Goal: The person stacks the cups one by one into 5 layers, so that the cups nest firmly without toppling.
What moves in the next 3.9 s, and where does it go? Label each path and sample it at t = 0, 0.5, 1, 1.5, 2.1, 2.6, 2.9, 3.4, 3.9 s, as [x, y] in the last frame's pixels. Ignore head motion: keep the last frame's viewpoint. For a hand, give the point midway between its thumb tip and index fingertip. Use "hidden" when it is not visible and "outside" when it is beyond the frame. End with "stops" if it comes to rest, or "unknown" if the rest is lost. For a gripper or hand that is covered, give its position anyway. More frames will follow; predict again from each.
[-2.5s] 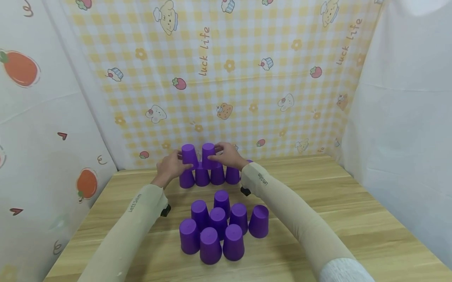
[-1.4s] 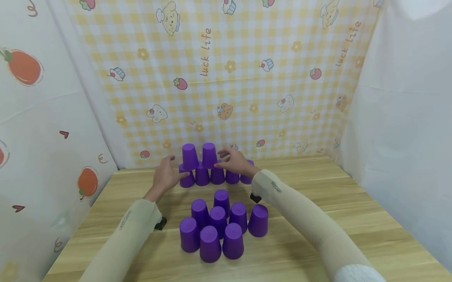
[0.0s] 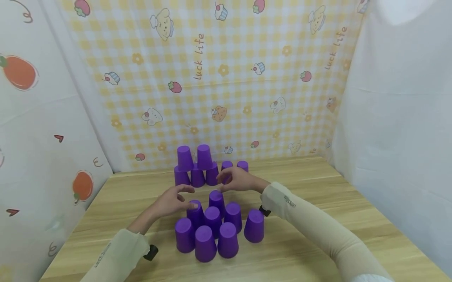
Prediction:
purple plastic cup: [196, 214] [195, 213] [197, 211] [200, 210] [202, 207] [205, 204] [207, 201] [209, 198] [211, 196]
purple plastic cup: [216, 201] [216, 201] [217, 201] [219, 202] [225, 201] [229, 198] [229, 197] stops
left hand: [192, 199] [193, 202] [197, 202] [201, 202] [202, 201] [204, 198] [206, 195] [208, 192] [209, 190]
right hand: [215, 187] [216, 194] [216, 197] [216, 198] [222, 196] [227, 194] [227, 193] stops

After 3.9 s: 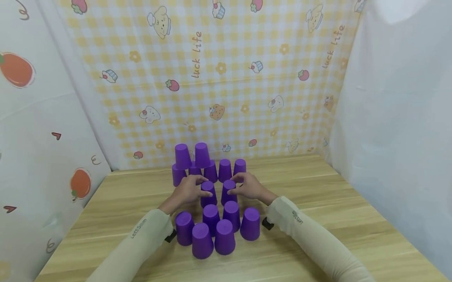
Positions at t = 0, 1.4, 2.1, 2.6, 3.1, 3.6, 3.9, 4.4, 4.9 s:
purple plastic cup: [208, 194] [212, 170] [216, 159] [220, 155] stops
purple plastic cup: [229, 192] [234, 176] [235, 163] [235, 158] [234, 155] stops
left hand: [207, 188] [212, 163] [215, 150] [217, 147] stops
right hand: [226, 189] [230, 168] [232, 155] [233, 151] [232, 148] [229, 147] [229, 147] [230, 147] [232, 145]

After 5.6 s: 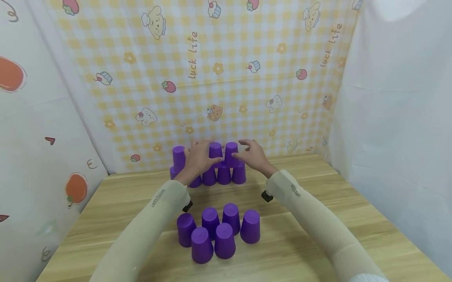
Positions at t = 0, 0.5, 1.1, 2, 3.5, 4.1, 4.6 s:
left hand: [215, 150] [212, 162] [199, 180] [188, 220] [188, 222] [186, 222] [186, 225]
right hand: [232, 148] [234, 160] [233, 182] [229, 204] [226, 212] [227, 209] [228, 202]

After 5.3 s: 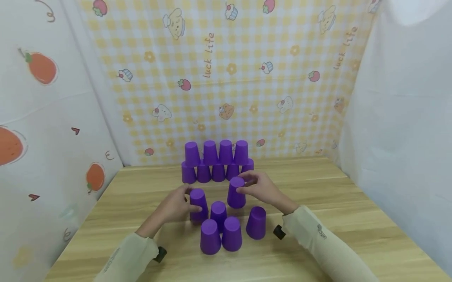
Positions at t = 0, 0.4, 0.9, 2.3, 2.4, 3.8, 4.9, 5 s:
purple plastic cup: [198, 204] [202, 189] [200, 177] [198, 150] [197, 148] [199, 133] stops
purple plastic cup: [237, 193] [235, 185] [237, 177] [228, 150] [227, 149] [219, 135] stops
left hand: [196, 202] [197, 185] [195, 172] [192, 145] [192, 143] [193, 128] [188, 137] [187, 139]
right hand: [235, 185] [233, 177] [234, 169] [226, 141] [224, 139] [216, 125] [221, 131] [223, 132]

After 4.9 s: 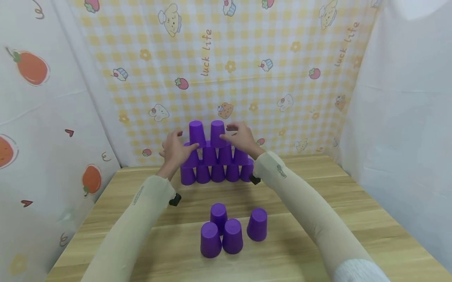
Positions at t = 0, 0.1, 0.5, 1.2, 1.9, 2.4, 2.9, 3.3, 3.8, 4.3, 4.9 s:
purple plastic cup: [219, 216] [219, 216] [219, 216] [219, 216] [214, 214] [209, 206] [209, 204] stops
purple plastic cup: [257, 224] [257, 224] [257, 224] [257, 224] [257, 227] [255, 215] [252, 211] [249, 195] [246, 167] [240, 146] [238, 136]
left hand: [186, 137] [185, 140] [192, 159] [217, 202] [214, 209] [210, 201] stops
right hand: [220, 131] [222, 132] [227, 146] [240, 189] [252, 222] [252, 212] [250, 207] [245, 191] [242, 160] [238, 137] [236, 127]

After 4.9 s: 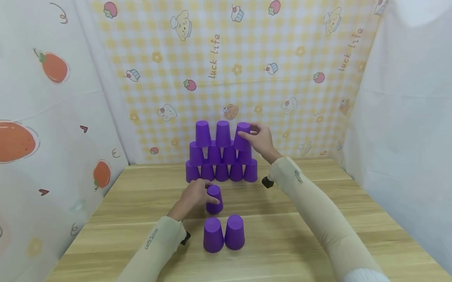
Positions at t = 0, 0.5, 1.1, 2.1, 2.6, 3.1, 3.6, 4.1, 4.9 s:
purple plastic cup: [214, 199] [214, 199] [214, 199] [214, 199] [214, 198] [215, 199] [214, 198] [213, 196] [209, 191]
purple plastic cup: [234, 233] [234, 233] [234, 233] [234, 233] [234, 233] [234, 233] [234, 233] [235, 230] [241, 186]
right hand: [240, 128] [238, 126] [237, 126] [248, 136] [243, 169] [237, 198] [236, 226] [234, 229] [240, 185]

